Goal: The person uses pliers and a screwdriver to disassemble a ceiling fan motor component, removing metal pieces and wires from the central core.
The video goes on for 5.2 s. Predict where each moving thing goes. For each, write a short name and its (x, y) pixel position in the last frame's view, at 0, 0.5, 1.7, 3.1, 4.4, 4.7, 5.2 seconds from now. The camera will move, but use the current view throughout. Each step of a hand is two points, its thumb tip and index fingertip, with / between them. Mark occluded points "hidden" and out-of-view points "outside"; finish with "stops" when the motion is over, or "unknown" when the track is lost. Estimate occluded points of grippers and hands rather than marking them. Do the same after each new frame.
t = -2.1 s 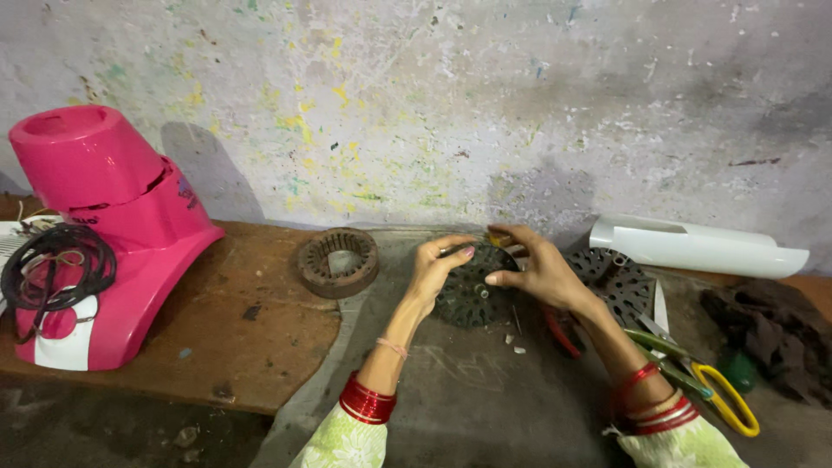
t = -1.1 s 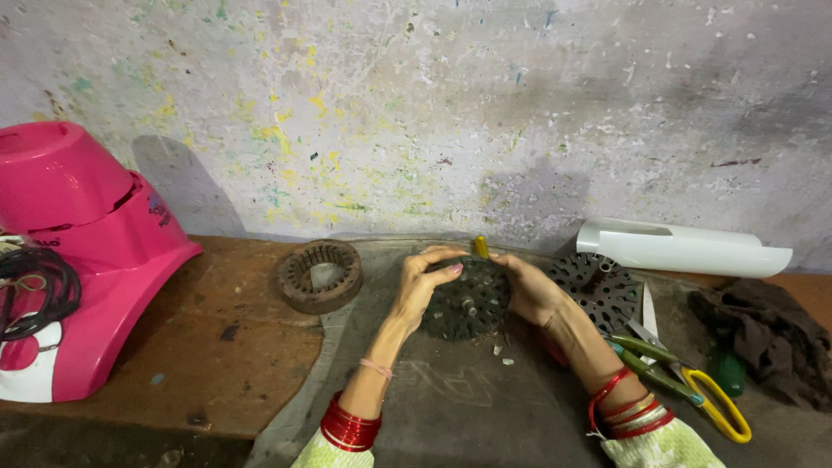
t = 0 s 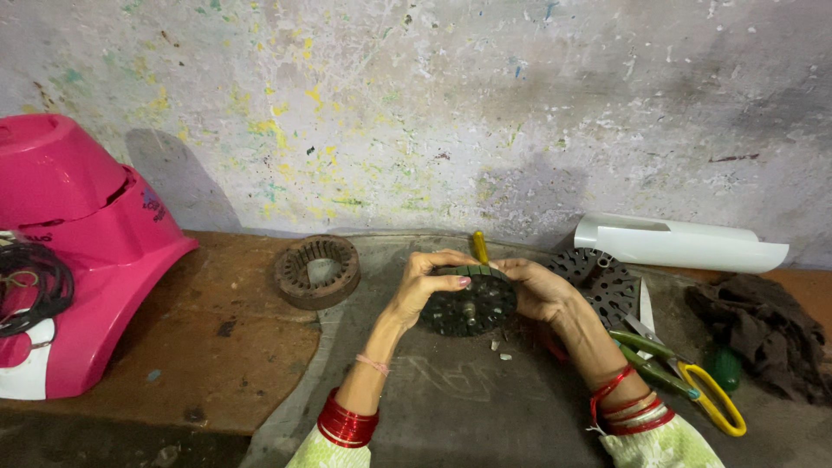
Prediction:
left hand: (463, 286)/(473, 271) (461, 280)/(471, 263) (451, 264)/(455, 252) (450, 263)/(457, 250) (449, 263)/(452, 241) (452, 266)/(457, 247) (462, 270)/(462, 257)
right hand: (493, 269)/(480, 269) (525, 234)/(520, 241) (514, 268)/(520, 272) (495, 259)/(502, 262) (505, 250)/(507, 258) (552, 226)/(543, 233) (536, 242)/(540, 240)

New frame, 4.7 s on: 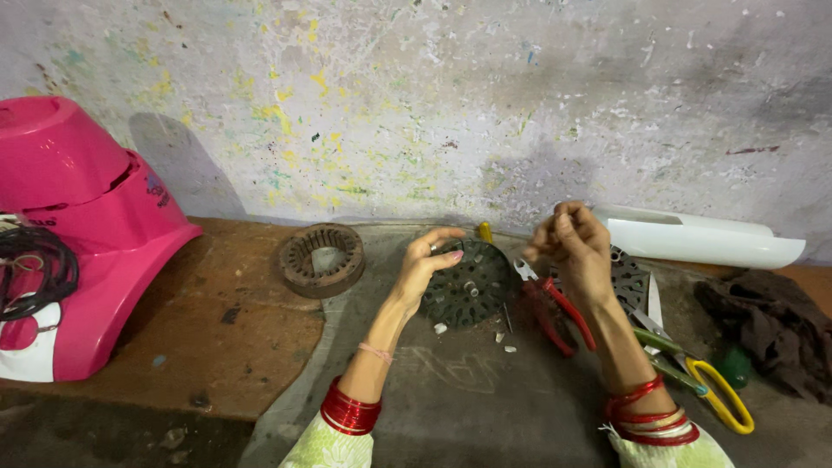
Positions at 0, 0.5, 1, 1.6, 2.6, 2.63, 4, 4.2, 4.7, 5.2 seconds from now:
dark round slotted fan stator with shaft: (468, 283) (468, 283) (456, 273) (432, 253) (424, 264) stops
tangle of thin copper wire: (534, 308) (534, 308) (534, 308) (534, 308) (530, 302) (530, 302) (504, 272) (499, 263) (498, 259) (513, 250)
left hand: (459, 255)/(464, 236) (469, 259)/(469, 246) (452, 236)/(451, 236) (415, 222)/(414, 223) (409, 225)/(411, 231) (410, 226)/(412, 230) (519, 295)/(499, 231) (507, 277)/(497, 239) (489, 229)/(505, 231) (519, 254)/(515, 225)
right hand: (563, 216)/(553, 223) (545, 232)/(549, 230) (540, 240)/(542, 234) (447, 347)/(461, 277) (539, 334)/(502, 300) (536, 328)/(504, 299) (500, 262)/(506, 243) (514, 251)/(515, 237) (485, 278)/(501, 227) (525, 241)/(512, 233)

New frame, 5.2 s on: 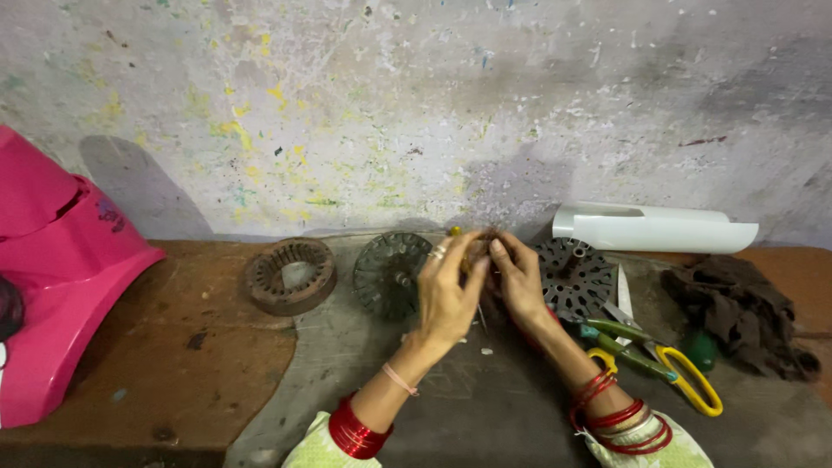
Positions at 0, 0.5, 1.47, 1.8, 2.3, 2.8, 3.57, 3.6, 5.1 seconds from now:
tangle of thin copper wire: (478, 255) (477, 255) (456, 247) (452, 247) (455, 256) (463, 259) (439, 246) (439, 246) (423, 241)
red-handled cutting pliers: (542, 320) (542, 320) (542, 320) (542, 320) (542, 320) (542, 320) (542, 320) (542, 320) (519, 375)
left hand: (484, 259)/(478, 231) (485, 270)/(477, 228) (456, 248)/(450, 224) (458, 249)/(450, 226) (462, 262)/(454, 232) (482, 270)/(468, 246) (454, 245)/(439, 230) (454, 246)/(439, 230) (434, 238)/(418, 223)
right hand: (492, 244)/(480, 238) (499, 243)/(479, 227) (514, 347)/(484, 301) (500, 328)/(487, 312) (489, 279)/(490, 274) (483, 263)/(478, 255) (488, 277)/(493, 256) (488, 275)/(493, 255) (528, 288)/(525, 279)

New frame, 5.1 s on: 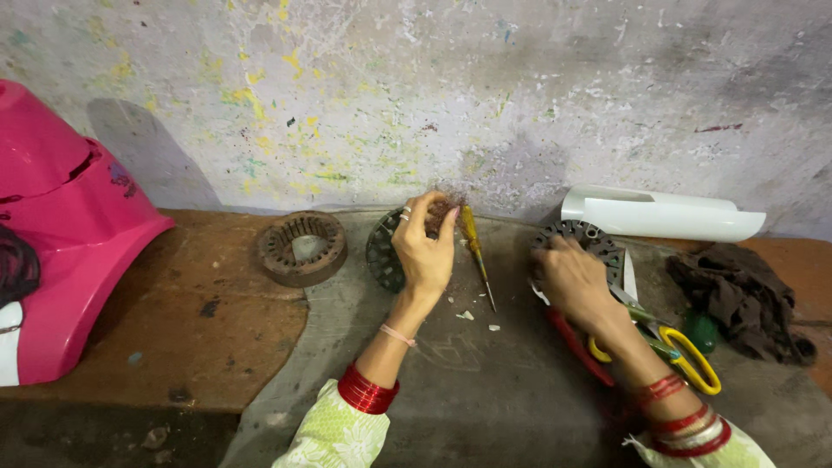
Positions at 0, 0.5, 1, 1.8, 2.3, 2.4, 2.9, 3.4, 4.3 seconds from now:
yellow-handled screwdriver: (474, 248) (471, 242) (527, 256) (564, 284) stops
right hand: (540, 268)/(537, 258) (473, 252)/(491, 247) (536, 265)/(545, 255) (506, 328)/(517, 288) (482, 287)/(482, 254) (476, 288)/(477, 254) (489, 306)/(479, 294) (506, 293)/(485, 261) (468, 301)/(459, 283)

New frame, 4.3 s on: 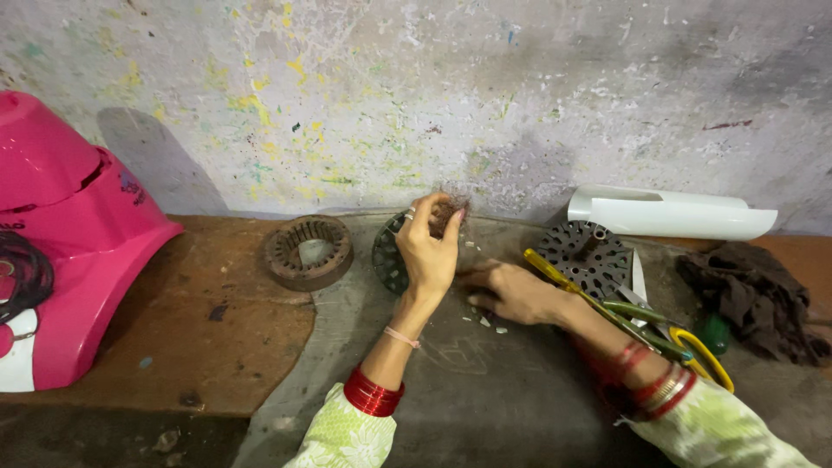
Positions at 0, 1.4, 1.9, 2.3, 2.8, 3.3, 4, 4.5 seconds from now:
tangle of thin copper wire: (446, 214) (449, 215) (451, 215) (455, 220) (457, 222) (459, 223) (469, 231) (476, 236)
left hand: (460, 212)/(445, 196) (464, 214)/(449, 197) (465, 216)/(450, 199) (468, 218)/(454, 202) (472, 222)/(458, 203) (474, 223)/(461, 206) (485, 236)/(476, 217) (484, 239)/(476, 220)
right hand: (473, 302)/(464, 285) (476, 326)/(439, 306) (523, 279)/(498, 255) (469, 269)/(468, 240) (526, 305)/(499, 276) (507, 305)/(498, 267) (508, 310)/(492, 298) (522, 250)/(515, 232)

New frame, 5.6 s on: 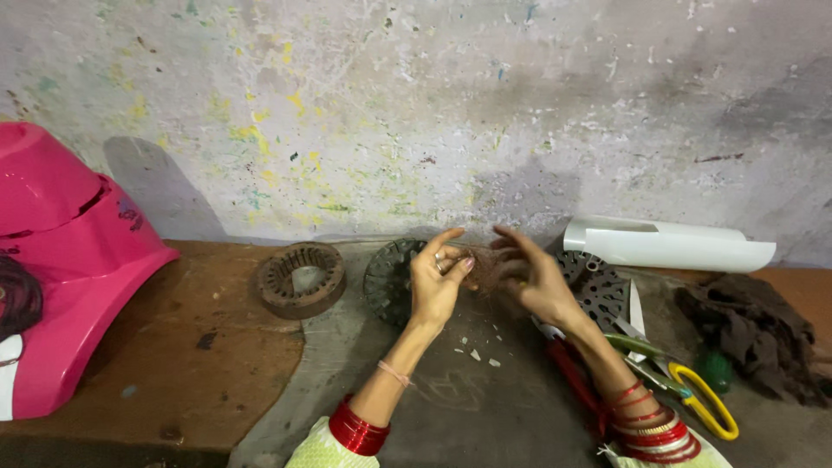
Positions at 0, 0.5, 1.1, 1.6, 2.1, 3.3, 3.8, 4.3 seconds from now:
left hand: (471, 260)/(464, 230) (479, 270)/(474, 243) (481, 261)/(485, 247) (464, 252)/(480, 239) (498, 272)/(497, 255) (492, 276)/(474, 236) (476, 259)/(477, 248) (475, 257)/(477, 250)
right hand: (508, 287)/(494, 230) (480, 299)/(483, 247) (495, 273)/(500, 263) (517, 250)/(512, 257) (505, 258)/(499, 266) (499, 263)/(488, 259) (525, 252)/(492, 246) (486, 291)/(484, 244)

